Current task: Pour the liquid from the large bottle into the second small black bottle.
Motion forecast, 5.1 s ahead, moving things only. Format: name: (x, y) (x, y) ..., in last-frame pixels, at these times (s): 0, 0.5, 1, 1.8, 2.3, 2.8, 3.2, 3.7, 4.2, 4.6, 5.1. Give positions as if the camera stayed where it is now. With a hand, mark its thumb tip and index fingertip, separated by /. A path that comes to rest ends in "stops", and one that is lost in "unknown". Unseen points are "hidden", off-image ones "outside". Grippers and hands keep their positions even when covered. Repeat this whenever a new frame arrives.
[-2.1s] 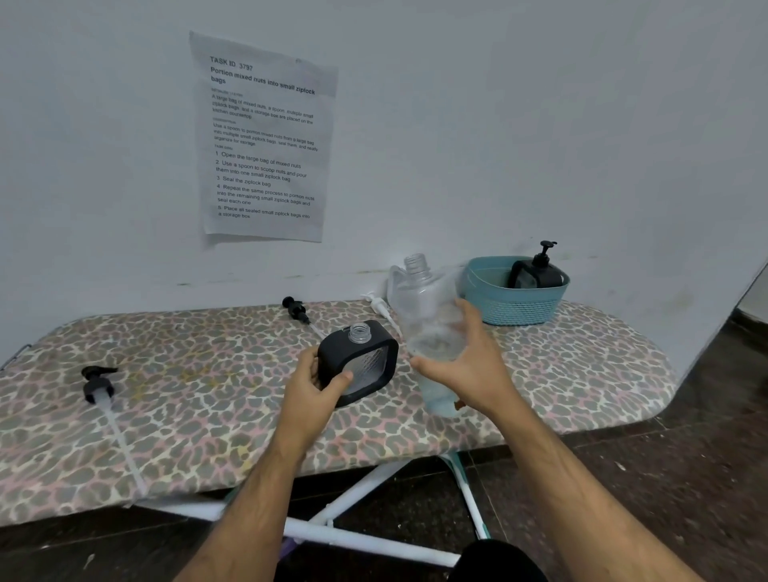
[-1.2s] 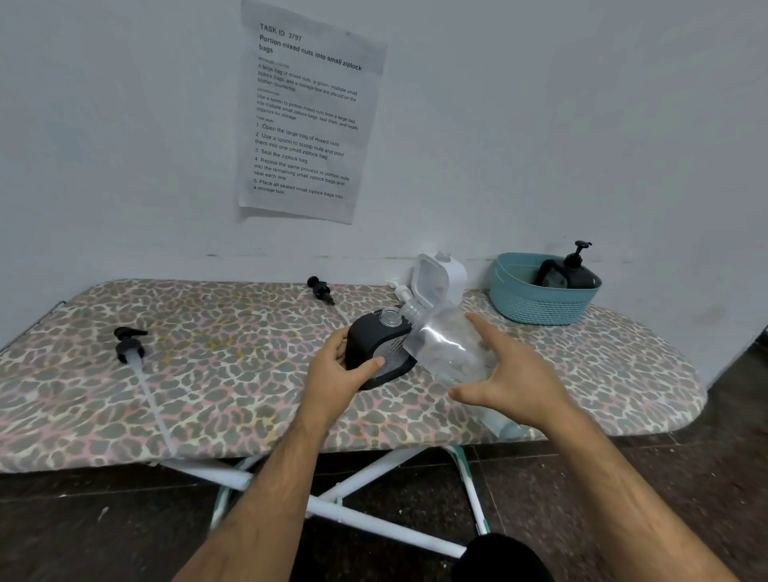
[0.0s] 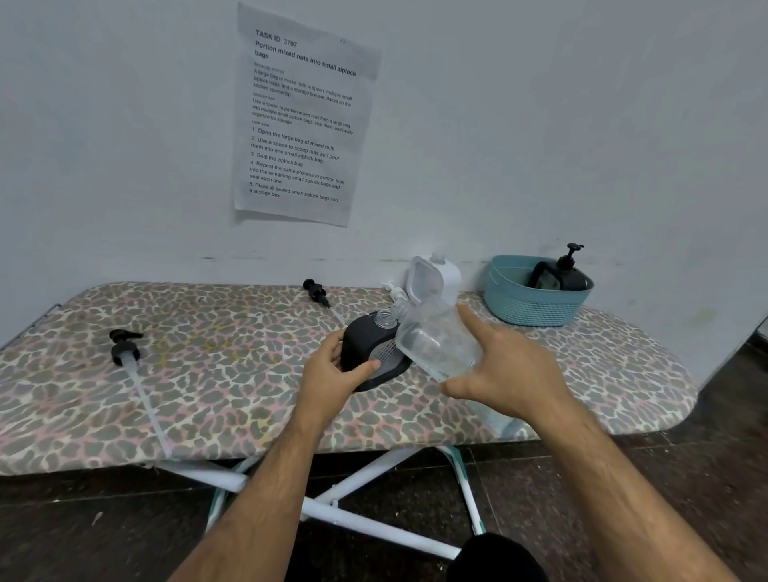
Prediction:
left hand: (378, 362)/(362, 332) (377, 363)/(360, 332) (378, 362)/(361, 332) (378, 361)/(359, 330) (377, 361)/(361, 330) (377, 361)/(362, 330) (377, 360)/(360, 330) (377, 361)/(361, 331) (378, 357)/(360, 331) (375, 344)/(357, 331) (370, 347)/(357, 331)
right hand: (438, 381)/(459, 294) (439, 379)/(454, 290) (443, 375)/(452, 286) stops

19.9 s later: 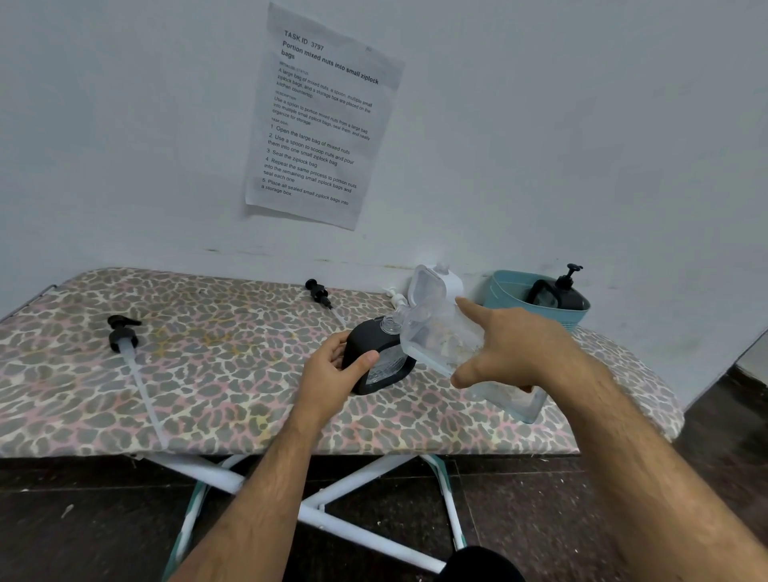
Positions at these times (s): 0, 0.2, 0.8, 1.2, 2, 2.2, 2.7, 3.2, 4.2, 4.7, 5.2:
large clear plastic bottle: (466, 355) (466, 355) (466, 355) (466, 355) (466, 354) (466, 355) (462, 364) (461, 370) (519, 343) stops
left hand: (373, 352)/(359, 334) (374, 352)/(359, 333) (375, 353)/(358, 332) (376, 353)/(359, 333) (375, 353)/(360, 333) (375, 353)/(361, 334) (374, 352)/(360, 334) (375, 350)/(360, 334) (384, 361)/(366, 330) (383, 361)/(367, 331) (381, 354)/(357, 317)
right hand: (450, 379)/(451, 295) (450, 378)/(451, 293) (450, 378)/(451, 293) (452, 377)/(453, 294) (451, 378)/(452, 294) (452, 378)/(452, 294) (448, 388)/(456, 303) (443, 392)/(472, 324) (485, 347)/(545, 331) (484, 351)/(567, 341) (437, 332)/(434, 325)

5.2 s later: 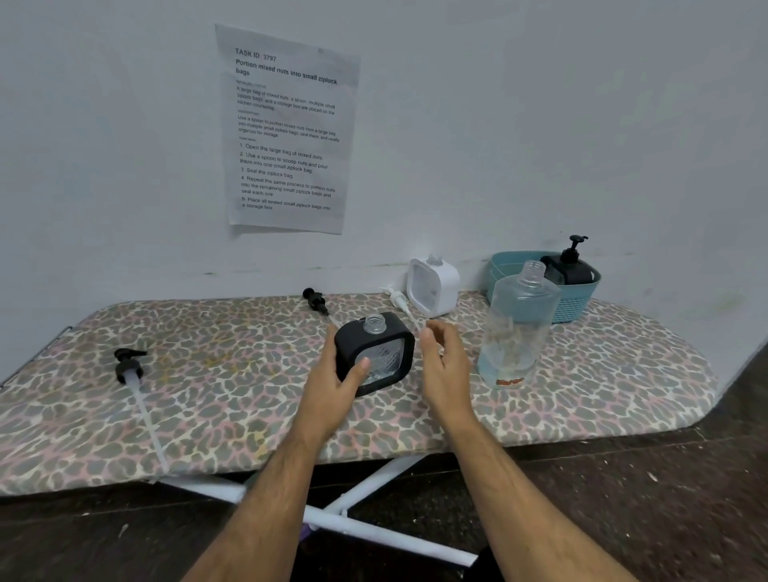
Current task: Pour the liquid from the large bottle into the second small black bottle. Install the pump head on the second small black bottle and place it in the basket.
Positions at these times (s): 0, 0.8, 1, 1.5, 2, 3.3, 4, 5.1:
black pump head with short tube: (316, 301) (316, 301) (316, 301) (317, 304) (315, 268) (371, 291) (375, 310) (375, 309)
left hand: (370, 357)/(345, 322) (305, 296)/(303, 305) (317, 280)/(309, 307) (322, 287)/(309, 309) (312, 257)/(318, 266) (372, 290)/(369, 280) (376, 317)/(376, 309) (388, 318)/(359, 281)
right hand: (424, 328)/(420, 321) (416, 327)/(395, 324) (415, 329)/(388, 342) (412, 325)/(404, 321) (407, 322)/(401, 318) (404, 331)/(390, 333) (400, 330)/(385, 332) (401, 329)/(384, 330)

